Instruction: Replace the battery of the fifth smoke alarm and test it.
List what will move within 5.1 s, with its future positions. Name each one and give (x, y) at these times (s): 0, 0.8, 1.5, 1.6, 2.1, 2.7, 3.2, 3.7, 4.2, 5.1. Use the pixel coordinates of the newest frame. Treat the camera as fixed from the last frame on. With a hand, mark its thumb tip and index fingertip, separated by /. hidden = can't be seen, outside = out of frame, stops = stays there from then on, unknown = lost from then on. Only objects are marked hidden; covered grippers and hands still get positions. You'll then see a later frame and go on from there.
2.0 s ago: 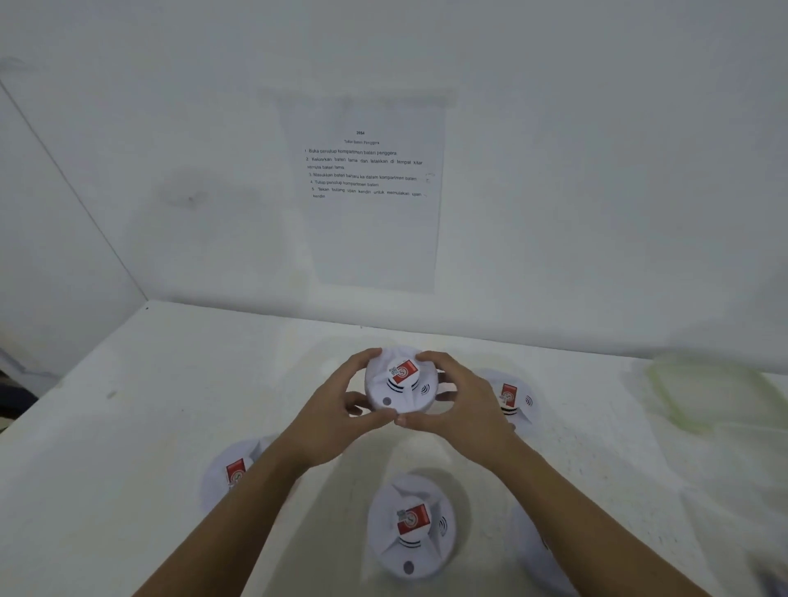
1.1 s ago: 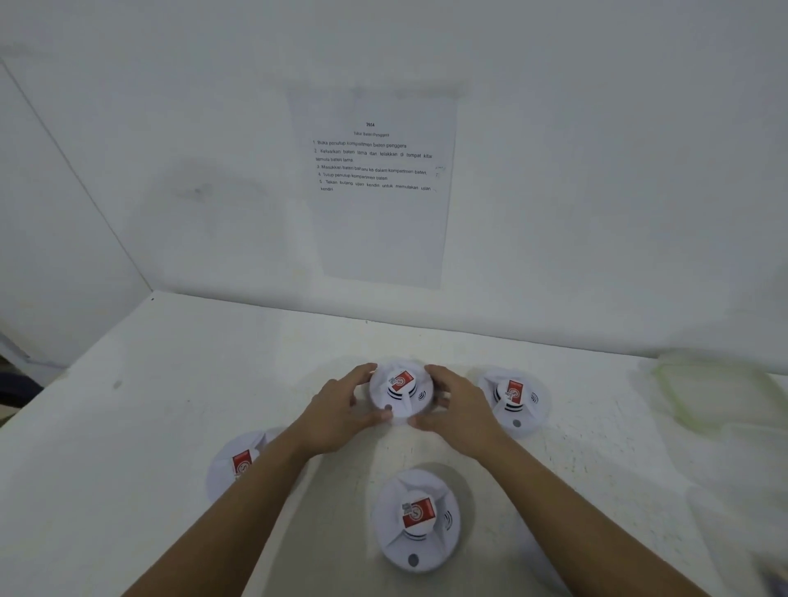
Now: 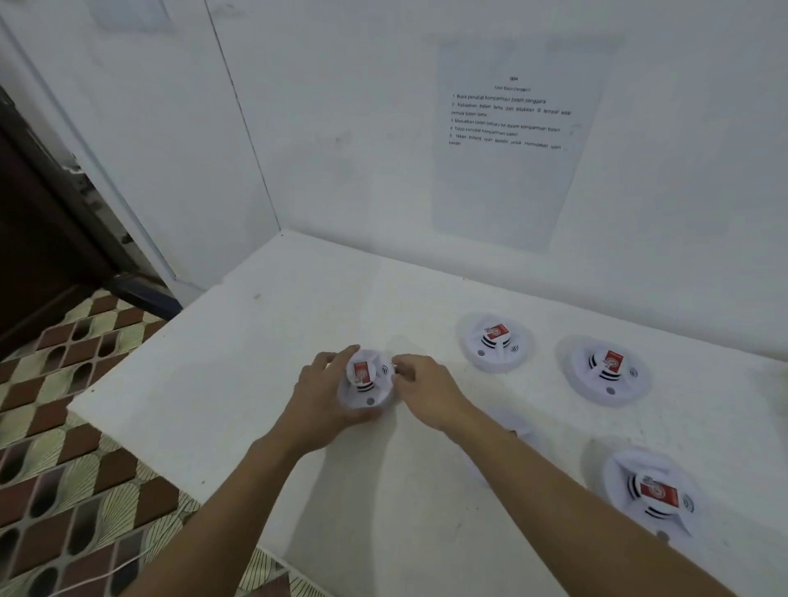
white smoke alarm with red label: (366, 379) (628, 368) outside outside outside outside outside outside outside outside
white plastic battery cover: hidden hidden outside outside outside outside outside outside outside (767, 498)
left hand: (386, 410)/(372, 362) (630, 374)/(630, 315) outside outside outside outside outside outside outside outside
right hand: (404, 378)/(403, 388) (661, 344)/(644, 311) outside outside outside outside outside outside outside outside/(785, 496)

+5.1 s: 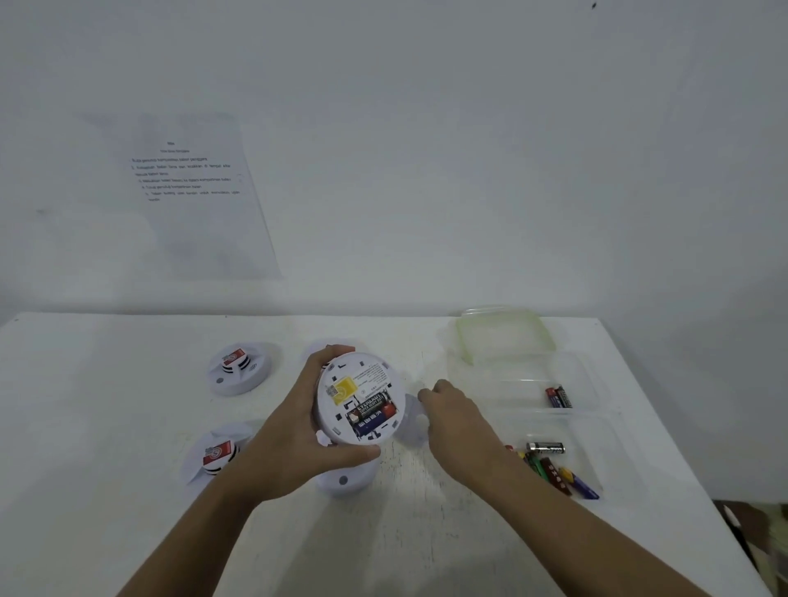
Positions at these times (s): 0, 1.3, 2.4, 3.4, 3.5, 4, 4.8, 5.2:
white smoke alarm with red label: (361, 399) (428, 365) (428, 369) (487, 405) (496, 410) (508, 394) stops
white plastic battery cover: (415, 420) (429, 443) stops
black AA battery: (368, 407) (437, 369) (436, 379) (589, 427) (586, 443) hidden hidden hidden
blue and red AA battery: (376, 420) (444, 386) hidden (502, 425) (511, 431) (528, 417) (520, 410) (527, 411)
left hand: (377, 455)/(359, 356) (457, 413)/(420, 321) (458, 413)/(431, 336) (506, 464)/(484, 362) (517, 471)/(492, 368) (534, 454)/(500, 346) (537, 441)/(503, 349) (531, 443)/(510, 351)
right hand: (440, 424)/(424, 413) (431, 369)/(449, 352) (436, 374)/(425, 370) (579, 429)/(579, 432) (581, 446)/(578, 448) (545, 413)/(550, 400) (505, 421)/(517, 394) (520, 428)/(523, 399)

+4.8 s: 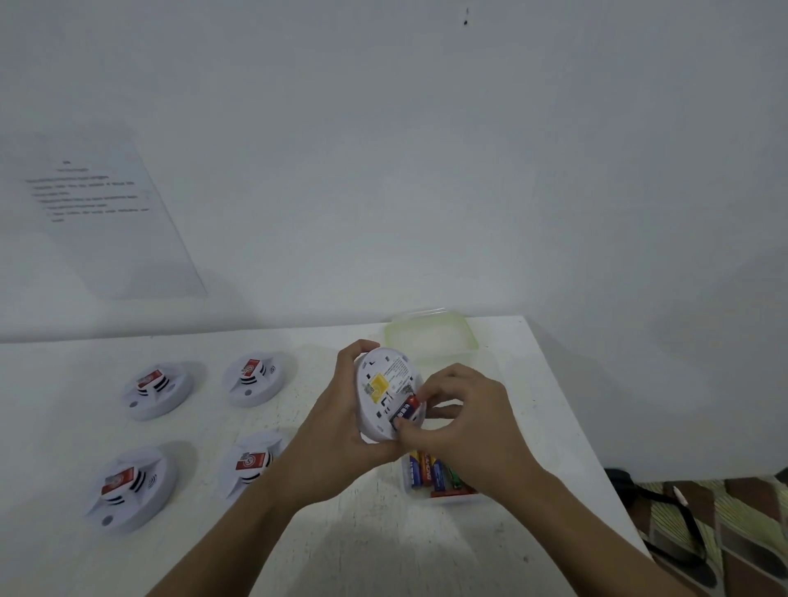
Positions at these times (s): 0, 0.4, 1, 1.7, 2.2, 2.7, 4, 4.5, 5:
white smoke alarm with red label: (389, 394) (397, 394) (401, 396) (403, 402) (420, 391) (396, 407) (367, 370) (368, 374) (362, 389)
blue and red AA battery: (406, 411) (414, 411) (416, 415) (420, 417) (456, 391) (495, 450) (498, 458) stops
blue and red AA battery: (481, 394) (481, 394) (481, 394) (481, 394) (481, 394) (481, 394) (443, 374) (399, 374) (383, 406)
left hand: (419, 440)/(388, 352) (418, 443)/(398, 354) (425, 448)/(404, 353) (435, 451)/(404, 359) (446, 444)/(414, 348) (410, 462)/(391, 365) (382, 417)/(360, 333) (390, 420)/(360, 336) (390, 436)/(358, 349)
right hand: (393, 423)/(409, 396) (403, 429)/(415, 400) (425, 412)/(427, 401) (427, 392)/(438, 402) (456, 390)/(477, 370) (482, 428)/(487, 428) (438, 359)/(439, 359) (406, 358)/(413, 358) (386, 387)/(400, 395)

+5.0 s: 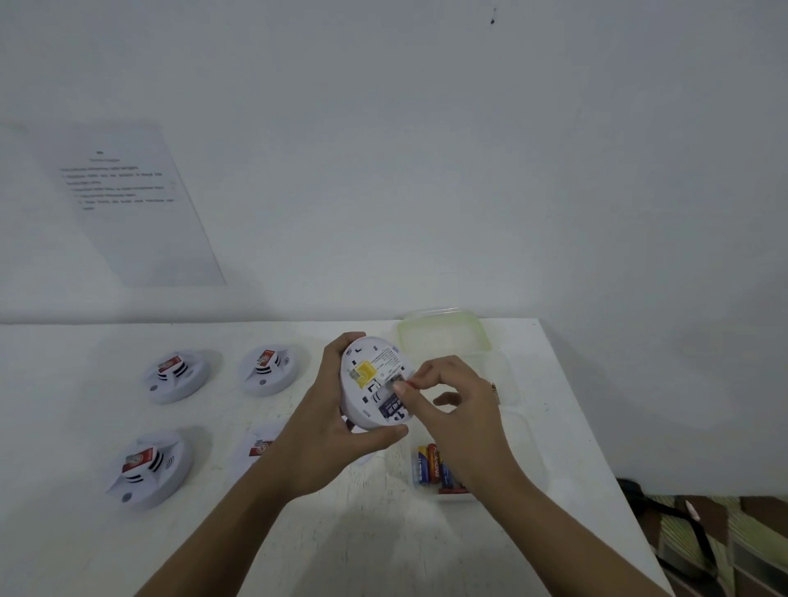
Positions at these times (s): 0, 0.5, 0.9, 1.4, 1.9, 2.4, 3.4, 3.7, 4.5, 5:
white smoke alarm with red label: (376, 383) (386, 370) (386, 368) (382, 371) (381, 380) (383, 378) (387, 372) (383, 381) (372, 377) (338, 386)
blue and red AA battery: (395, 401) (402, 388) (399, 383) (395, 386) (394, 396) (397, 396) (407, 389) (400, 404) (389, 402) (353, 408)
black and red AA battery: hidden hidden hidden (472, 397) (464, 396) (457, 395) (427, 348) (399, 380) (386, 382) (346, 397)
left hand: (402, 430)/(374, 343) (406, 418)/(384, 331) (405, 412)/(383, 328) (398, 412)/(378, 334) (398, 424)/(378, 343) (400, 423)/(378, 343) (413, 416)/(386, 335) (406, 427)/(384, 342) (395, 427)/(365, 338) (359, 438)/(328, 342)
right hand: (399, 383)/(412, 391) (446, 346)/(436, 352) (477, 377)/(481, 374) (470, 375)/(464, 373) (487, 391)/(462, 395) (469, 398)/(452, 392) (430, 351)/(437, 335) (403, 381)/(396, 368) (368, 393)/(391, 356) (345, 382)/(372, 350)

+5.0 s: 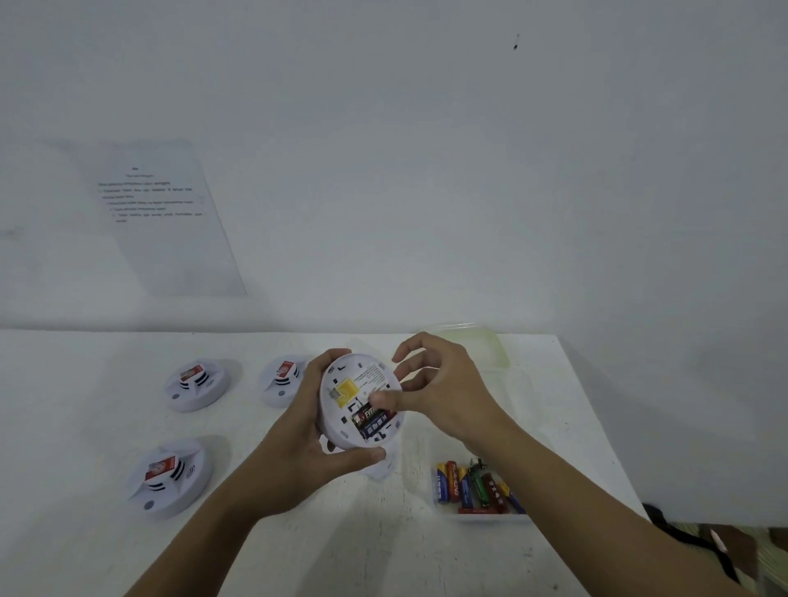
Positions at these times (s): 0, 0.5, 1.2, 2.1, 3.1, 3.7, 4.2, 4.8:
white smoke alarm with red label: (362, 400) (246, 401) (252, 396) (323, 396) (312, 383) (310, 372) stops
white plastic battery cover: (379, 465) (379, 465) (357, 447) (361, 364) (324, 379) (322, 367) stops
blue and red AA battery: (377, 422) (263, 418) (270, 415) (338, 413) hidden hidden hidden hidden
black and red AA battery: (369, 411) (257, 407) (265, 403) (332, 403) hidden hidden hidden hidden
left hand: (383, 453)/(353, 356) (267, 456)/(246, 362) (268, 450)/(253, 356) (345, 441)/(323, 355) (335, 422)/(307, 341) (335, 409)/(305, 329) (338, 417)/(309, 334) (336, 412)/(307, 325)
right hand: (369, 396)/(395, 365) (352, 417)/(353, 403) (345, 469)/(368, 440) (357, 361)/(336, 343) (307, 400)/(306, 370) (302, 379)/(320, 347) (297, 375)/(325, 342) (294, 374)/(317, 343)

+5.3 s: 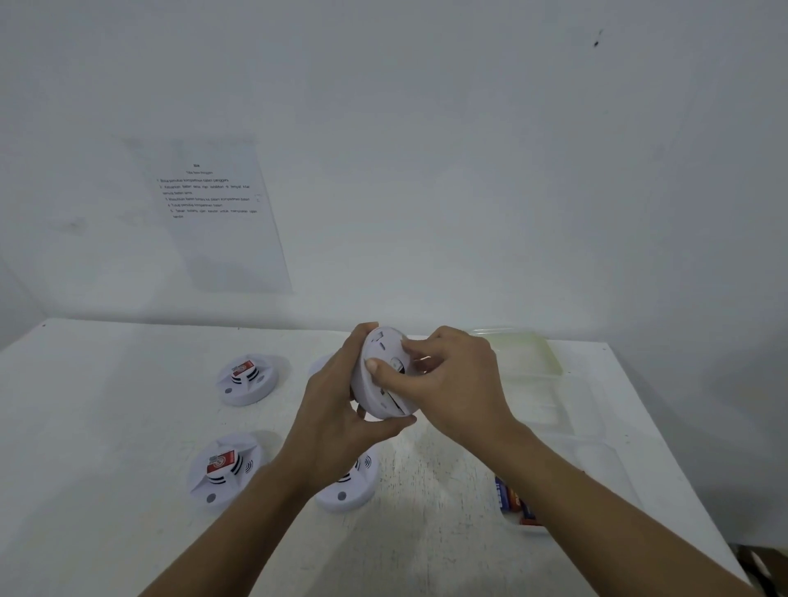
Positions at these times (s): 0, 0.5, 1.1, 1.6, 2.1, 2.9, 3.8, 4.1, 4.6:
white smoke alarm with red label: (387, 373) (386, 372) (374, 373) (371, 359) (375, 356) (382, 357) (390, 372) (389, 373) (362, 369)
white plastic battery cover: (395, 367) (397, 369) (382, 368) (378, 353) (383, 349) (391, 350) hidden hidden hidden
left hand: (418, 412)/(385, 331) (413, 419)/(384, 323) (395, 415)/(370, 334) (382, 412)/(355, 325) (399, 406)/(360, 317) (414, 396)/(364, 319) (413, 420)/(382, 344) (405, 416)/(374, 343) (360, 419)/(333, 337)
right hand: (368, 362)/(393, 338) (383, 356)/(391, 337) (376, 403)/(383, 358) (377, 394)/(388, 338) (382, 393)/(394, 340) (378, 363)/(391, 331) (394, 348)/(391, 347) (412, 356)/(391, 352) (383, 383)/(386, 337)

